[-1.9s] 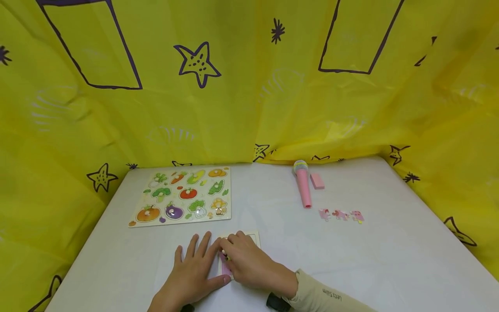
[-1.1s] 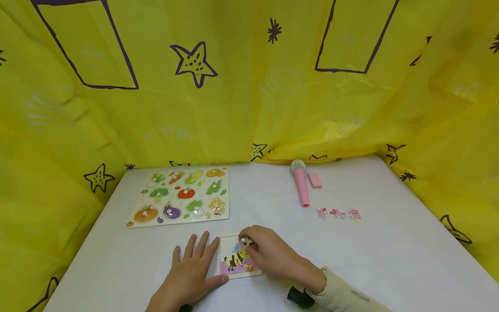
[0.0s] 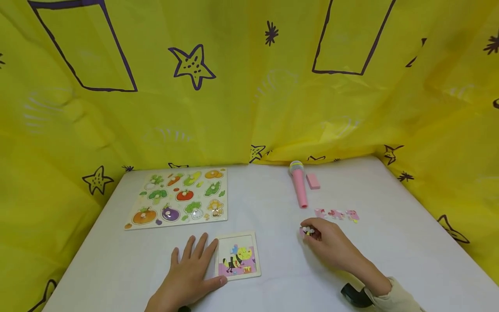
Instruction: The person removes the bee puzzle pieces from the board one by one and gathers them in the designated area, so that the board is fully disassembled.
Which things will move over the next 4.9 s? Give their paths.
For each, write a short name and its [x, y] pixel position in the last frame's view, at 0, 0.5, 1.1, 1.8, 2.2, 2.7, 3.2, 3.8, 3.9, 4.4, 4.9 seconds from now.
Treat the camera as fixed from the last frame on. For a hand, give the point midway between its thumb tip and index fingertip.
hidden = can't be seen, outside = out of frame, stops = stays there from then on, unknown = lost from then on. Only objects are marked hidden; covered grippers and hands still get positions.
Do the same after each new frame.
pink jigsaw piece with striped bee tail: [306, 231] [326, 227] [328, 228] [328, 228] [331, 227] [334, 228] [334, 229] hidden hidden hidden [333, 231]
right hand: [306, 232] [326, 225] [329, 227] [330, 227] [331, 227] [332, 230] [333, 232] [329, 226] [325, 224] [295, 223] [266, 230]

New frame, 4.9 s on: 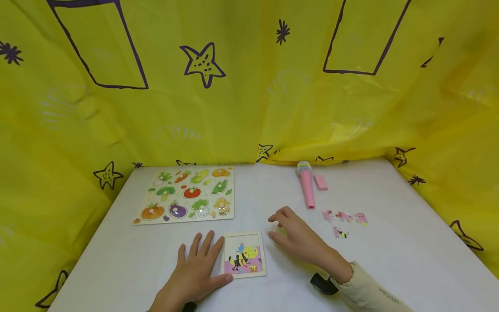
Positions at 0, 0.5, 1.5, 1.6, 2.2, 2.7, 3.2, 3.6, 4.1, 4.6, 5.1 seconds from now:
jigsaw piece with blue bee wings: [242, 251] [242, 251] [241, 253] [242, 253] [241, 253] [241, 252] [240, 252] [240, 252] [238, 253] [238, 249] [257, 240]
right hand: [273, 230] [247, 246] [240, 259] [240, 259] [240, 260] [240, 259] [240, 259] [239, 259] [239, 253] [239, 248] [260, 237]

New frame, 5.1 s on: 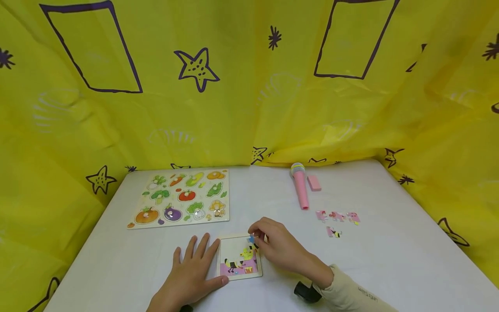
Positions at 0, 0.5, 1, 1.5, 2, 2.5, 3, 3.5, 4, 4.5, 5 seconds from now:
jigsaw piece with blue bee wings: [253, 241] [280, 237] [305, 232] [330, 229] [351, 229] stops
right hand: [255, 238] [283, 233] [308, 229] [334, 225] [355, 224] [354, 226] [354, 231] [353, 231] [353, 231] [354, 233] [334, 227]

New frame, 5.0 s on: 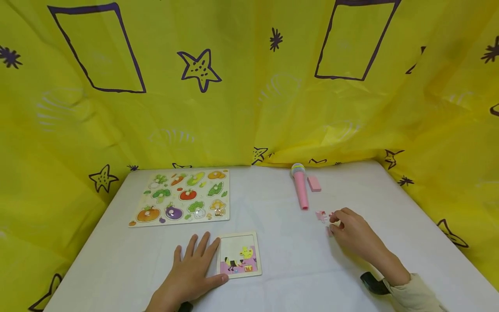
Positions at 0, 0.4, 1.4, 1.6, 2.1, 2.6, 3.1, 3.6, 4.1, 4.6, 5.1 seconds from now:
right hand: [334, 227] [302, 233] [256, 249] [250, 249] [245, 253] [246, 259] [246, 259] [245, 258] [247, 256] [246, 249] [260, 246]

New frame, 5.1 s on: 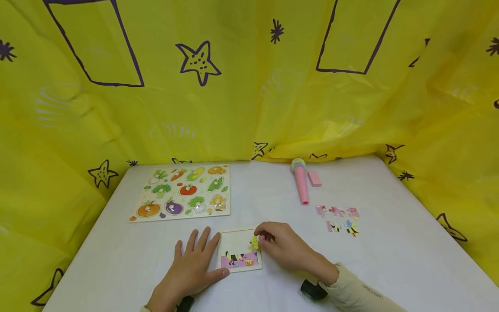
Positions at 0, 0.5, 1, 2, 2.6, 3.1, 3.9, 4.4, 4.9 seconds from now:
jigsaw piece with yellow bee face: [256, 242] [285, 235] [316, 227] [367, 222] [370, 227] [370, 230] stops
right hand: [260, 240] [290, 234] [322, 225] [372, 218] [376, 223] [377, 228] [375, 226] [373, 227] [366, 220]

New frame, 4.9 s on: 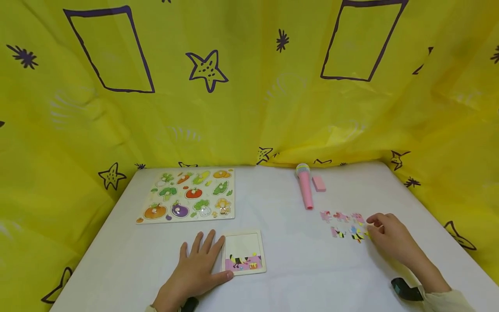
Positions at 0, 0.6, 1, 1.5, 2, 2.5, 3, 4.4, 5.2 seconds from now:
right hand: [371, 225] [315, 224] [285, 231] [251, 247] [238, 258] [234, 263] [233, 267] stops

